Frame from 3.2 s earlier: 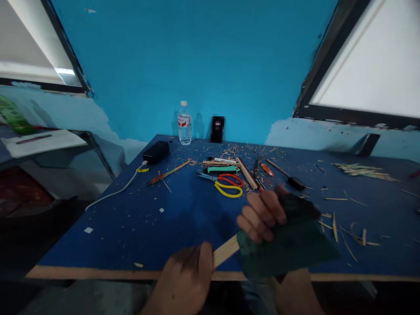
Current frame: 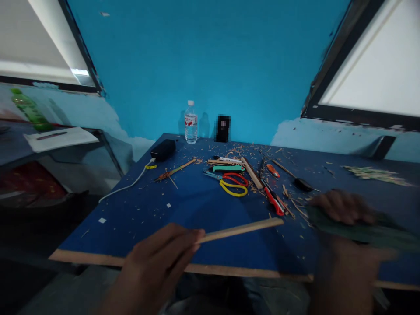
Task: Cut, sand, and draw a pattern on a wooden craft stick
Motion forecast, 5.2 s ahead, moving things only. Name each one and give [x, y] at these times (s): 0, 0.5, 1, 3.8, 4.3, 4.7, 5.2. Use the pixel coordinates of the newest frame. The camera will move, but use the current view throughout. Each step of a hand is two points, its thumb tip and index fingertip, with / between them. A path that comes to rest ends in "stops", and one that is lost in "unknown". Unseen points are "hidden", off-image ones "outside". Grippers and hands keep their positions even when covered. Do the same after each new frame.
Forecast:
flat wooden craft stick: [236, 231] [214, 204] [231, 208] hidden hidden [227, 222] [219, 201]
dark green sandpaper sheet: [364, 229] [302, 219] [256, 211] [265, 184] stops
left hand: [192, 245]/[206, 234] [219, 203]/[212, 197] [220, 221]/[220, 226] unknown

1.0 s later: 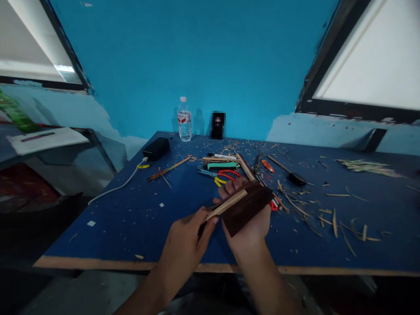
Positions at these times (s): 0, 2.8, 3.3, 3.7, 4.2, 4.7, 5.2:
flat wooden craft stick: [224, 206] hidden hidden [212, 220] [211, 196] [185, 204] [185, 203]
dark green sandpaper sheet: [248, 208] [261, 181] stops
scissors with red and yellow handles: [219, 177] [219, 177] [219, 177] [219, 177] [219, 177] [220, 177] [224, 190]

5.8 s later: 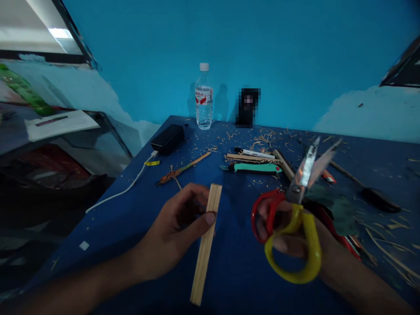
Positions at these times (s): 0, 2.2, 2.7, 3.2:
scissors with red and yellow handles: [293, 214] [264, 202] stops
white marker pen: [255, 153] hidden outside [361, 257]
left hand: [216, 212]/[213, 206] [218, 221]/[218, 194] outside/[243, 310] unknown

